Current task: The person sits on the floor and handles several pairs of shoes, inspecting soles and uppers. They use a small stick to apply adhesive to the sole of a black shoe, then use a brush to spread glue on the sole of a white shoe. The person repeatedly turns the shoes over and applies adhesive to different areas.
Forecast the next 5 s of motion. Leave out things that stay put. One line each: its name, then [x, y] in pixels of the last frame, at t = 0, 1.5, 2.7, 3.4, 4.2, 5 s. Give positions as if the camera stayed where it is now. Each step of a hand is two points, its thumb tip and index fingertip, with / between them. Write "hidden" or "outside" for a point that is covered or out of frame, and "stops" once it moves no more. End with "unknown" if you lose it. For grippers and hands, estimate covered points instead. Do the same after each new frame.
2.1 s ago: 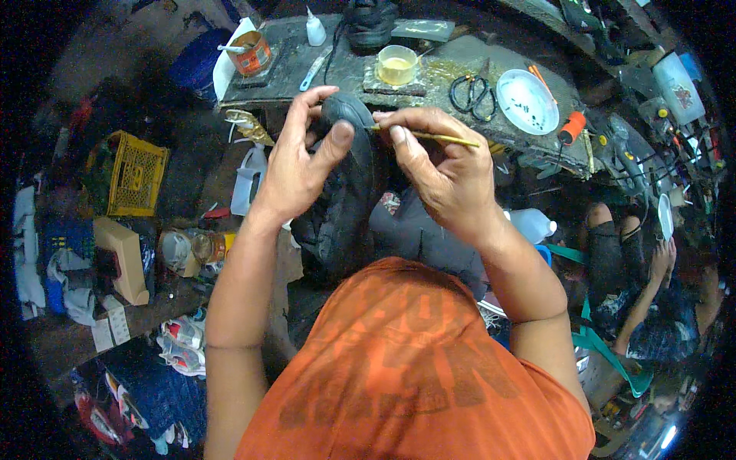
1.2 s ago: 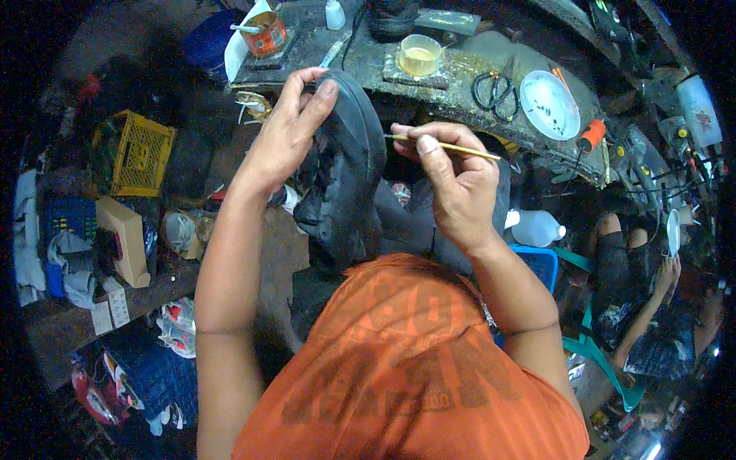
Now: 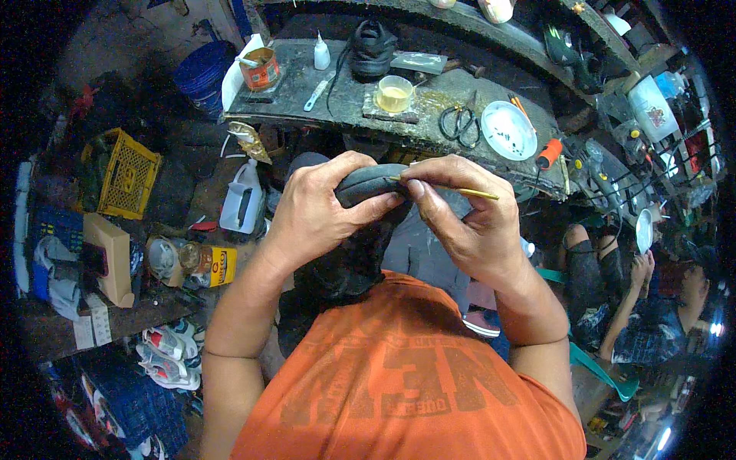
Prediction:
black sneaker with white underside: [351, 236] [351, 229] [350, 202] [338, 199] [322, 202] [320, 195]
dark gray rubber sole: [368, 182] [346, 188] [329, 184] [315, 182] [309, 191] [305, 189]
thin wooden stick: [451, 189] [445, 168] [418, 155] [388, 150] [366, 200] [363, 233]
left hand: [394, 198]/[376, 174] [360, 210]/[344, 173] [351, 220]/[314, 136] [335, 190]/[292, 122] [306, 174]/[278, 129] [307, 160]/[278, 128]
right hand: [413, 189]/[412, 174] [421, 165]/[411, 168] [380, 154]/[375, 146] [352, 153]/[347, 142] [332, 200]/[335, 184] [334, 232]/[335, 215]

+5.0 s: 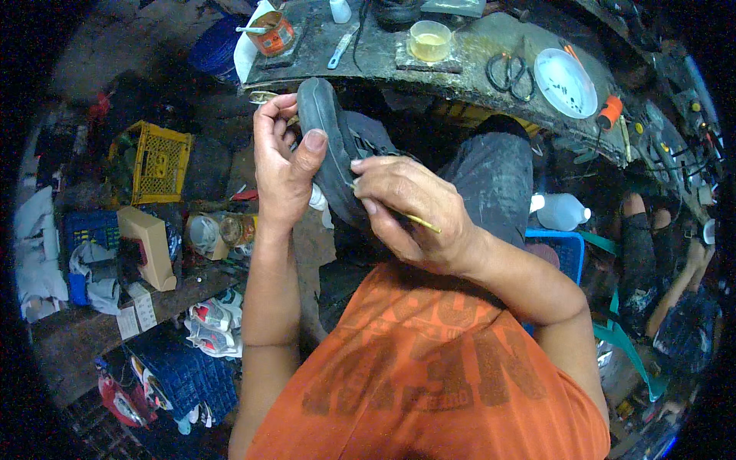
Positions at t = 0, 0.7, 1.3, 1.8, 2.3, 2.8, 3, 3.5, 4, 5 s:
black sneaker with white underside: [348, 167] [357, 162] [379, 164] [379, 170] [360, 170] [356, 178] [357, 177] [361, 179] [361, 178] [319, 183]
dark gray rubber sole: [330, 161] [348, 152] [391, 153] [391, 164] [373, 162] [369, 168] [368, 168] [370, 169] [372, 168] [335, 156]
thin wooden stick: [400, 212] [411, 162] [457, 125] [450, 129] [443, 134] [440, 145] [441, 145] [438, 144] [438, 145] [453, 130]
left hand: [325, 130]/[292, 95] [310, 111]/[298, 90] [334, 115]/[309, 79] [340, 119]/[319, 89] [300, 112]/[334, 94] [293, 128]/[325, 101] [294, 130]/[327, 102] [298, 129]/[328, 108] [297, 133]/[328, 112] [308, 192]/[281, 125]
right hand: [367, 211]/[365, 193] [374, 192]/[386, 137] [432, 120]/[418, 96] [427, 124]/[413, 106] [418, 131]/[401, 106] [412, 157]/[400, 111] [403, 165]/[403, 111] [407, 169]/[401, 113] [411, 169]/[400, 116] [431, 143]/[430, 128]

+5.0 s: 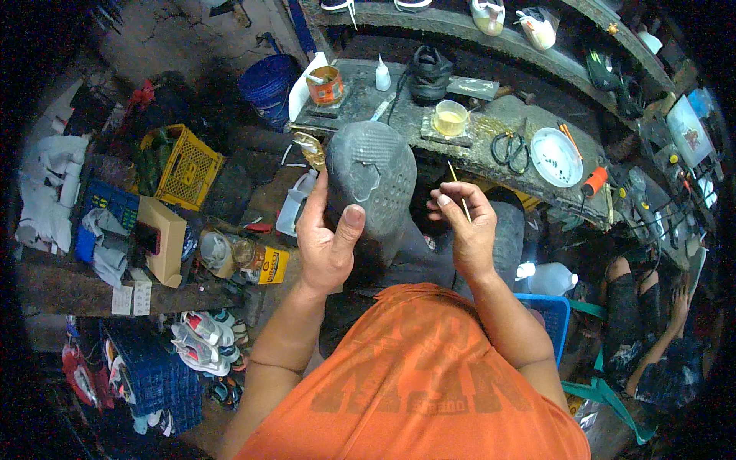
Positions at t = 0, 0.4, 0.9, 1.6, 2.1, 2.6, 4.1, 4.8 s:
black sneaker with white underside: [362, 207] [367, 213] [374, 215] [372, 220] [373, 221] [377, 222] [391, 220] [386, 227]
dark gray rubber sole: [377, 190] [383, 196] [388, 204] [383, 208] [382, 207] [386, 207] [398, 209] [377, 219]
thin wooden stick: [459, 190] [458, 194] [457, 191] [453, 196] [440, 188] [444, 190] [456, 194] [558, 195]
left hand: [358, 208]/[339, 161] [370, 215]/[344, 164] [354, 204]/[347, 162] [332, 192]/[337, 157] [344, 203]/[338, 157] [376, 215]/[340, 156] [398, 223]/[356, 159] [320, 247]/[362, 152]
right hand: [441, 198]/[442, 187] [442, 198]/[440, 189] [447, 197]/[440, 191] [440, 201]/[435, 196] [432, 199]/[429, 195] [434, 200]/[430, 196] [439, 201]/[435, 196] [544, 187]/[550, 165]

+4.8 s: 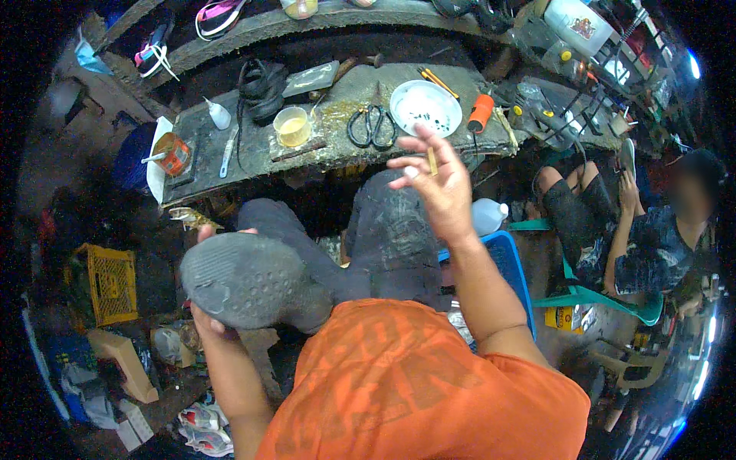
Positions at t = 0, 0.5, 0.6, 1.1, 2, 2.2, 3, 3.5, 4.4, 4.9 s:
black sneaker with white underside: [262, 285] [276, 259] [268, 260] [263, 261] [286, 259] [284, 267] [281, 244] [277, 273] [344, 253] [378, 229]
dark gray rubber sole: [251, 282] [286, 235] [279, 234] [269, 232] [307, 238] [310, 242] [251, 251] [248, 284] [267, 247] [322, 206]
thin wooden stick: [431, 159] [364, 67] [360, 77] [341, 94] stops
left hand: [213, 339]/[211, 221] [265, 252]/[259, 161] [272, 242]/[249, 163] [271, 224]/[209, 189] [270, 212]/[241, 188] [267, 217]/[244, 193] [213, 232]/[256, 197] [222, 242]/[246, 207] [241, 232]/[247, 186] [328, 245]/[312, 197]
right hand: [410, 159]/[412, 128] [374, 64]/[378, 61] [369, 71]/[369, 64] [282, 235]/[267, 193] [296, 197]/[285, 193] [302, 198]/[288, 195] [289, 237]/[290, 195] [291, 255]/[298, 240] [366, 224]/[369, 216] [399, 192]/[394, 189]

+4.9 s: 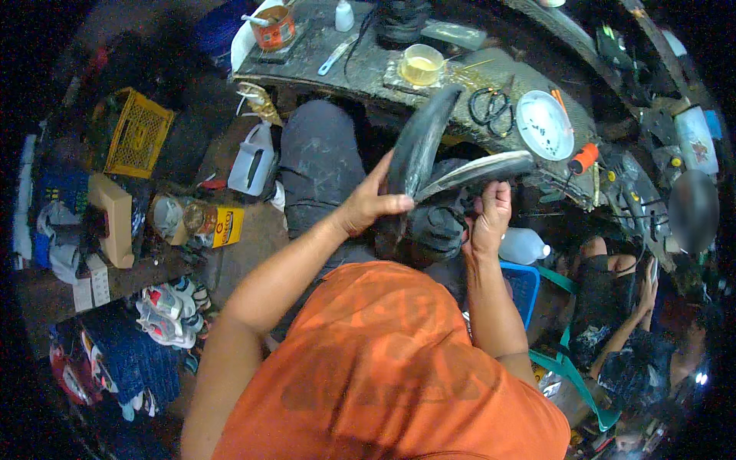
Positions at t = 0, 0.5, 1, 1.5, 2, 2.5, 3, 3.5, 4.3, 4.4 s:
black sneaker with white underside: [454, 207] [307, 119] [215, 129] [328, 77] [387, 94] [376, 127] [355, 126] [598, 95] hidden hidden
dark gray rubber sole: [416, 155] [249, 137] [204, 260] [290, 203] [309, 166] hidden hidden hidden hidden hidden
left hand: [407, 196]/[407, 141] [288, 168]/[260, 135] [222, 276]/[197, 272] [278, 206]/[268, 197] [297, 147]/[288, 144] [301, 199]/[299, 189] [315, 116]/[329, 98] [330, 172]/[303, 130] [287, 147]/[280, 133] [289, 145]/[283, 132]
right hand: [489, 183]/[483, 178] [317, 148]/[334, 119] [241, 152]/[251, 129] [319, 126]/[341, 98] [376, 134]/[402, 115] [382, 148]/[391, 134] [421, 156]/[366, 159] [610, 168]/[620, 152] outside outside

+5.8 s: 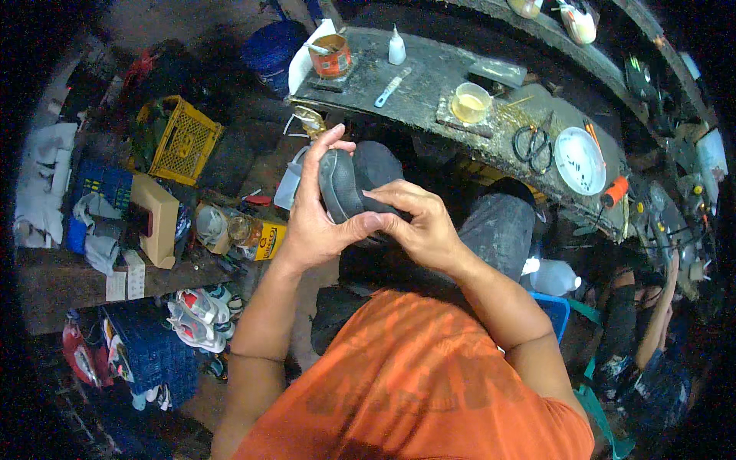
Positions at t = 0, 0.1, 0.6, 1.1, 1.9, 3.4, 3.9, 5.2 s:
black laced sneaker: [362, 195] [362, 199] [363, 210] [364, 217] [373, 211] [363, 237] [354, 180] [411, 192]
left hand: [384, 222]/[335, 129] [384, 226]/[340, 131] [362, 224]/[341, 152] [352, 229]/[348, 172] [322, 180]/[340, 165] [337, 181]/[391, 195] [336, 221]/[309, 159] [330, 150]/[363, 135]
right hand: [370, 225]/[366, 197] [375, 216]/[370, 198] [385, 211]/[383, 200] [396, 235]/[394, 217] [405, 242]/[403, 224] [396, 259]/[380, 256] [362, 184]/[386, 154] [435, 198]/[444, 162]

